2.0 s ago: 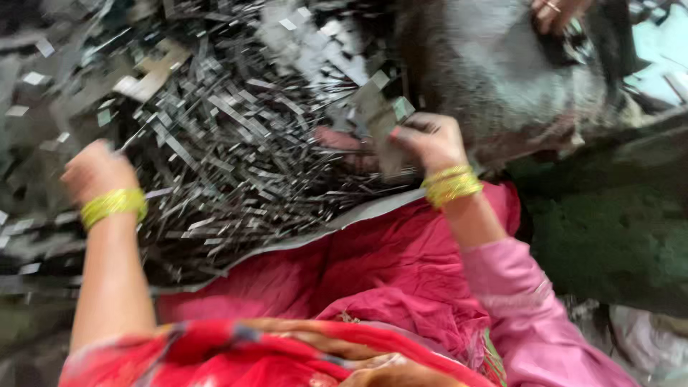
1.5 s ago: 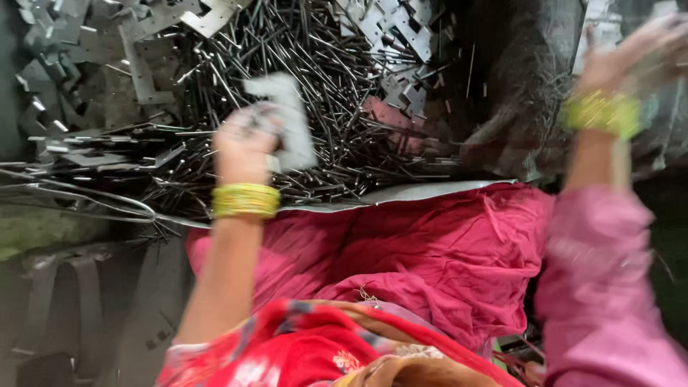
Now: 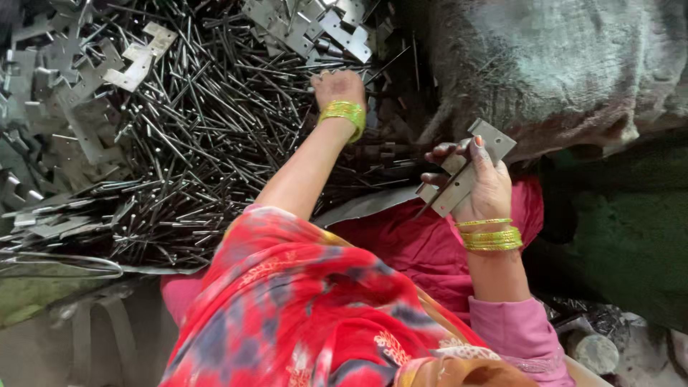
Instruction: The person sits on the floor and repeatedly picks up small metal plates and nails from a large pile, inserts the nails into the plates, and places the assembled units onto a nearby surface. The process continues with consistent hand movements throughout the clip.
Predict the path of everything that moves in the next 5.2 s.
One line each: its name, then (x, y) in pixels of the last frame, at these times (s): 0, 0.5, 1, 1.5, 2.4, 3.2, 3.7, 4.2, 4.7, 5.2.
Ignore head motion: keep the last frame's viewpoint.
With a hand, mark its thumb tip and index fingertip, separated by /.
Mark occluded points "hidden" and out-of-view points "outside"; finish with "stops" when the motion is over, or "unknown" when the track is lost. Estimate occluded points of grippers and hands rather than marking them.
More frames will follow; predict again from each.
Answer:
notched steel hinge plate with pin: (467, 170) (476, 167) (480, 169) (479, 174) (479, 171) (402, 205) (336, 256) (344, 241) (352, 224) (350, 262)
bunch of dark metal plates: hidden hidden hidden hidden (322, 63) (254, 136) (254, 136) (254, 136) (254, 136) hidden
left hand: (351, 84)/(352, 87) (350, 110)/(343, 101) (362, 125)/(363, 118) (406, 174)/(407, 157) (323, 86)/(308, 58) (257, 209)/(207, 196) (252, 208)/(202, 190) (121, 176)/(103, 161) (131, 173)/(132, 164) (60, 168)/(45, 156)
right hand: (483, 140)/(465, 149) (486, 139)/(468, 150) (496, 141)/(475, 149) (498, 146)/(475, 154) (503, 143)/(483, 150) (407, 182)/(395, 177) (330, 232)/(320, 220) (342, 222)/(329, 213) (347, 213)/(335, 209) (346, 280)/(314, 250)

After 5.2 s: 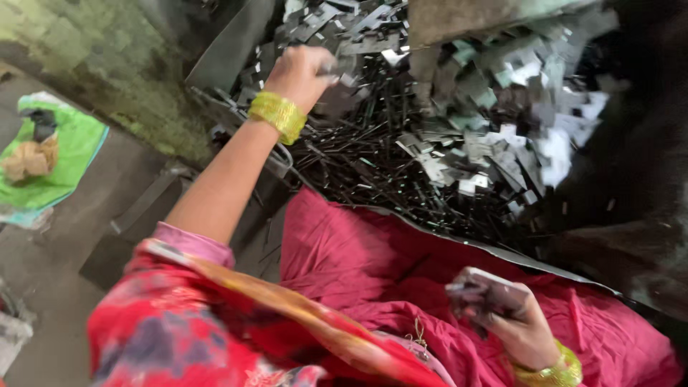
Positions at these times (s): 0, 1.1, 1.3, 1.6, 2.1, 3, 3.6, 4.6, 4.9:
notched steel hinge plate with pin: (489, 295) (518, 238) (519, 249) (524, 260) (632, 274) (659, 234) (677, 233) outside outside
notched steel hinge plate with pin: hidden hidden hidden hidden hidden (420, 115) (420, 115) (398, 108) (437, 123)
left hand: (327, 81)/(328, 68) (294, 105)/(287, 107) (293, 103)/(286, 107) (289, 87)/(292, 85) (421, 150)/(413, 133) (508, 158)/(504, 160) (559, 211)/(581, 189) (391, 127)/(376, 108) (424, 118)/(419, 112)
right hand: (473, 306)/(462, 264) (510, 261)/(504, 251) (512, 264)/(508, 253) (517, 261)/(511, 248) (576, 263)/(559, 249) (566, 234)/(563, 223) (576, 207)/(536, 193) outside outside

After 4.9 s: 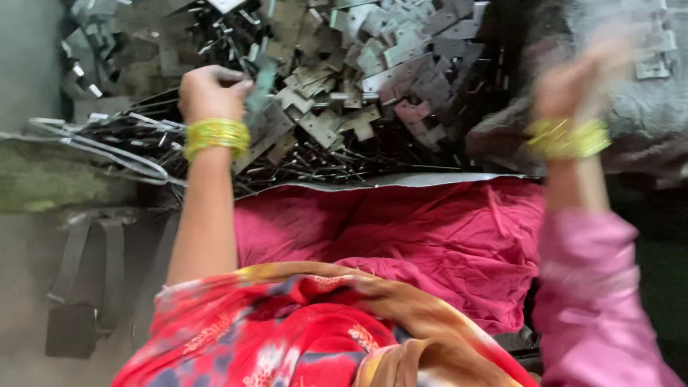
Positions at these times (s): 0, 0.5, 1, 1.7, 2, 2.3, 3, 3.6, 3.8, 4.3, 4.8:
notched steel hinge plate with pin: (259, 88) (458, 85) (384, 135) (454, 138) (431, 148) (454, 152) (407, 162) (350, 153) (341, 149) (438, 140) hidden
notched steel hinge plate: hidden hidden hidden (322, 114) (330, 121) (322, 87) hidden hidden hidden hidden hidden
left hand: (249, 84)/(241, 80) (327, 93)/(323, 88) (300, 110)/(288, 100) (308, 138)/(307, 119) (322, 146)/(316, 132) (296, 88)/(291, 85) (251, 47)/(251, 29) (343, 132)/(333, 112) (341, 159)/(328, 143) (323, 125)/(329, 100) (239, 113)/(248, 97)
right hand: (533, 54)/(595, 17) (434, 94)/(431, 74) (383, 155)/(386, 140) (454, 114)/(440, 108) (433, 126)/(422, 119) (458, 133)/(449, 126) (409, 146)/(400, 132) (366, 121)/(349, 125) (346, 132)/(339, 125) (466, 147)/(471, 150) unknown

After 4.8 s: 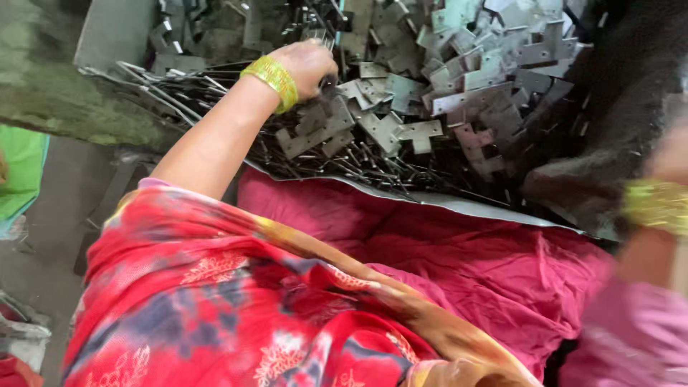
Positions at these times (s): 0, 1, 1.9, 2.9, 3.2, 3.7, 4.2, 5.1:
notched steel hinge plate with pin: hidden (207, 36) (422, 178) (393, 155) (385, 144) (381, 137) (357, 169) outside
notched steel hinge plate: hidden hidden (280, 67) (255, 76) (258, 70) (366, 128) (344, 166) outside
left hand: (316, 86)/(330, 74) (221, 37)/(204, 10) (318, 112)/(302, 108) (236, 88)/(247, 73) (249, 95)/(251, 83) (360, 98)/(359, 89) (331, 171)/(339, 158) (270, 74)/(267, 70)

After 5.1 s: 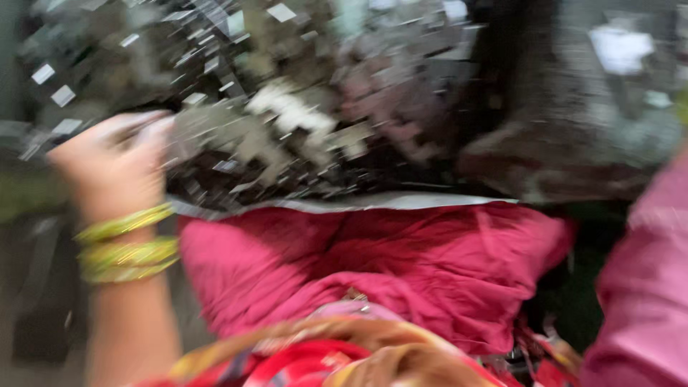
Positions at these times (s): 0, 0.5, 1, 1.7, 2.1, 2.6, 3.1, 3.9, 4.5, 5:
notched steel hinge plate with pin: hidden (337, 150) (386, 132) hidden hidden hidden hidden hidden hidden hidden
notched steel hinge plate with pin: hidden (233, 160) (227, 161) (218, 164) (214, 186) (349, 171) (462, 172) (314, 171) (468, 127) (606, 89)
left hand: (165, 131)/(162, 126) (298, 225)/(294, 205) (278, 134)/(268, 131) (135, 167)/(142, 170) (213, 144)/(224, 150) (325, 160)/(314, 137) (379, 129)/(378, 133) (307, 184)/(289, 165) (261, 151)/(241, 129) (296, 133)/(306, 128)
right hand: (630, 45)/(661, 29) (350, 118)/(324, 113) (401, 97)/(371, 104) (249, 166)/(251, 129) (253, 182)/(253, 168) (355, 150)/(337, 135) (475, 147)/(459, 144) (320, 153)/(313, 138) (548, 102)/(565, 68) (324, 172)/(315, 150)

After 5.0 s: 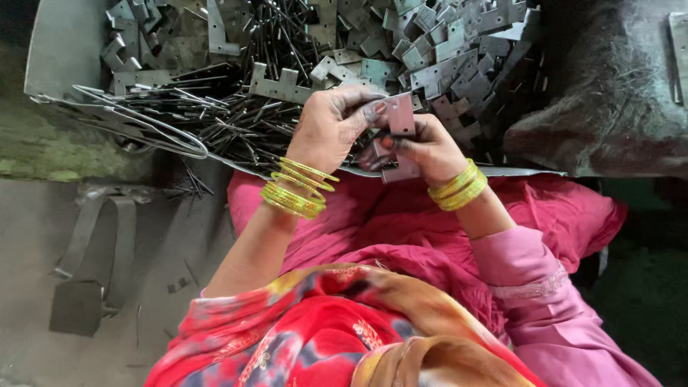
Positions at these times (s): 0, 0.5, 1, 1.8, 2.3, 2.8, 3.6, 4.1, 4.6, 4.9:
notched steel hinge plate with pin: (398, 135) (405, 129) (472, 164) (406, 154) (553, 105) hidden hidden hidden hidden hidden
notched steel hinge plate with pin: hidden hidden hidden hidden hidden hidden (429, 97) (461, 100) (417, 138) (421, 150)
notched steel hinge plate: hidden hidden hidden hidden hidden hidden hidden (386, 89) (336, 100) (420, 130)
left hand: (373, 105)/(379, 102) (364, 102)/(364, 100) (406, 130)/(408, 115) (390, 174)/(386, 164) (286, 98)/(287, 57) (292, 108)/(294, 97) (334, 121)/(316, 110) (377, 87)/(365, 77) (328, 83)/(324, 74) (428, 104)/(425, 80)
right hand: (387, 148)/(378, 128) (418, 146)/(417, 130) (476, 147)/(470, 142) (410, 144)/(428, 117) (568, 133)/(574, 135) outside (411, 109)/(412, 105) (448, 106)/(448, 102) (415, 115)/(408, 109) (440, 108)/(412, 110)

